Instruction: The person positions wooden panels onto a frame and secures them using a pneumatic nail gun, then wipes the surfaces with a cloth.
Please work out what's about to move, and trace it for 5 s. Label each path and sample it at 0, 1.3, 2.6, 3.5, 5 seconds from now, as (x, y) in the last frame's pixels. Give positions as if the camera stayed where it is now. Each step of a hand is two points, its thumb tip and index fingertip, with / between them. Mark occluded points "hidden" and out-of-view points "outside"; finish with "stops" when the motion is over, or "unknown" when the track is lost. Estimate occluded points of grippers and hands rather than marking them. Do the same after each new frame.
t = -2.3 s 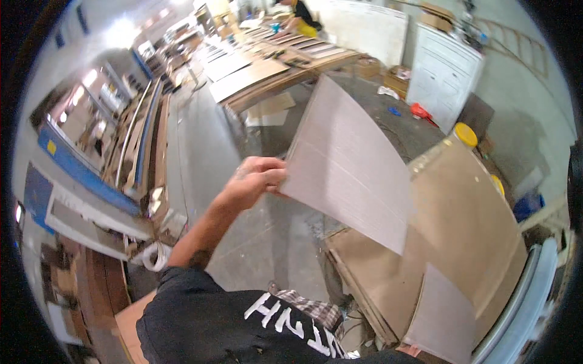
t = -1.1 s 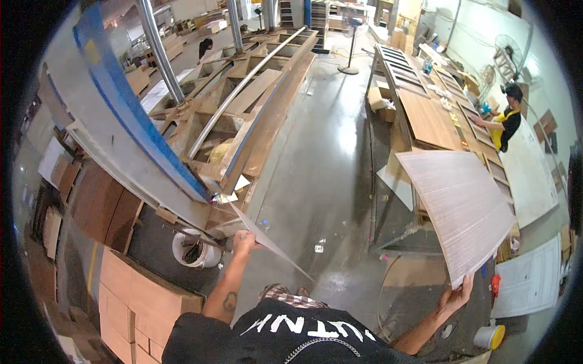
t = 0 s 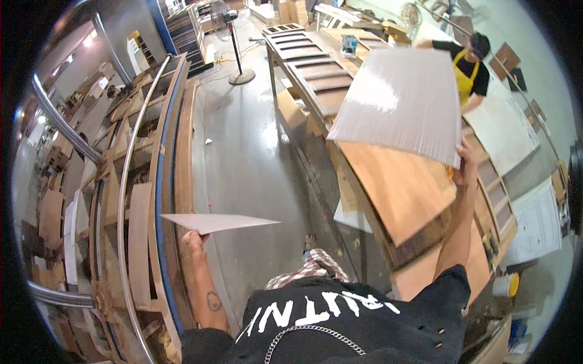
wood-grain panel with gray back: (217, 222) (223, 117) (275, 29) (301, 42) (301, 42)
wood-grain panel with gray back: (403, 102) (338, 82) stops
left hand: (196, 227)/(198, 223) (195, 120)/(198, 121) (213, 62)/(218, 66) (219, 75)/(220, 81) (234, 89)/(231, 94)
right hand: (459, 147)/(452, 133) (276, 111)/(285, 121) (281, 24)/(286, 20) (255, 56)/(259, 55) (386, 73)/(396, 78)

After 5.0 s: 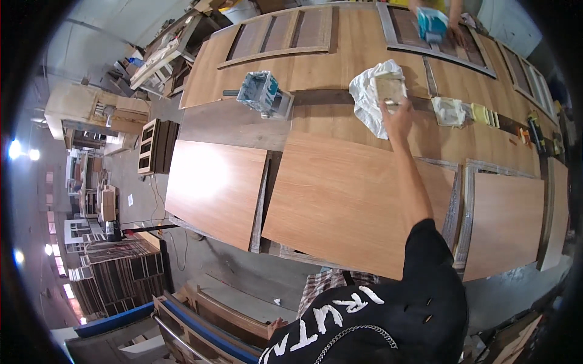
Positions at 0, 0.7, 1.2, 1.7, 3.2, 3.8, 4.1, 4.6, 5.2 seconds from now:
white cloth: (369, 98) (341, 103) (342, 166) (341, 175) (349, 98) stops
small clear plastic container: (391, 89) (412, 114) (412, 114) (412, 114) (366, 97) (361, 109) stops
left hand: (278, 317)/(282, 319) (292, 202)/(293, 193) (334, 164)/(333, 152) (332, 170)/(335, 158) (273, 345)/(278, 338) (422, 308)/(422, 309) (443, 282)/(440, 287) (437, 271)/(420, 263) (435, 263)/(427, 253)
right hand: (381, 103)/(402, 96) (345, 115)/(347, 111) (347, 169)/(341, 177) (366, 202)/(368, 178) (373, 110)/(371, 103) (448, 301)/(447, 300) (517, 275)/(513, 279) (523, 257)/(525, 249) (524, 255)/(525, 247)

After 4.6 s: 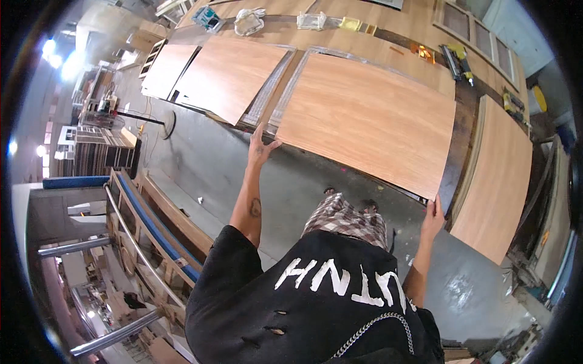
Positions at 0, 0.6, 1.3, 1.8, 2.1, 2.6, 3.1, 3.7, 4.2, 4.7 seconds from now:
large wood-grain panel: (369, 123) (372, 114) (367, 113) (377, 112) (381, 116) (380, 116) (380, 117) (388, 117) stops
yellow pneumatic nail gun: (513, 105) (513, 105) (513, 105) (513, 105) (513, 105) (513, 105) (513, 105) (513, 105) (512, 111) (535, 141)
left hand: (279, 143)/(261, 125) (279, 135)/(275, 124) (281, 131)/(278, 125) (281, 128)/(281, 124) (286, 128)/(284, 126) (276, 128)/(278, 126) (278, 133)/(279, 130) (265, 161)/(266, 163) (283, 219)/(281, 231) (299, 205)/(297, 206)
right hand: (430, 201)/(437, 194) (432, 198)/(437, 193) (436, 195)/(441, 190) (437, 192)/(441, 190) (437, 194)/(442, 192) (435, 190)/(438, 191) (432, 198)/(436, 198) (471, 199)/(470, 203) (520, 127)/(519, 117) (539, 150)/(541, 142)

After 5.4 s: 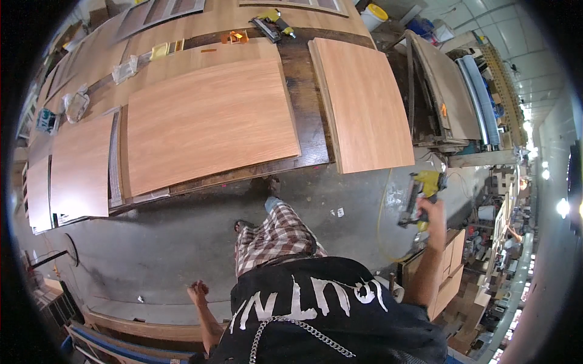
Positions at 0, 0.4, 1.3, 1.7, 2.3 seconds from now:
yellow pneumatic nail gun: (424, 193) (373, 181) (319, 148) (356, 206) (320, 206)
left hand: (197, 278)/(200, 284) (157, 232)/(162, 243) (174, 189)/(159, 177) (293, 172)/(301, 153) (289, 174)/(294, 162)
right hand: (422, 196)/(421, 197) (368, 186)/(367, 186) (314, 165)/(322, 154) (345, 213)/(349, 211) (322, 212)/(328, 206)

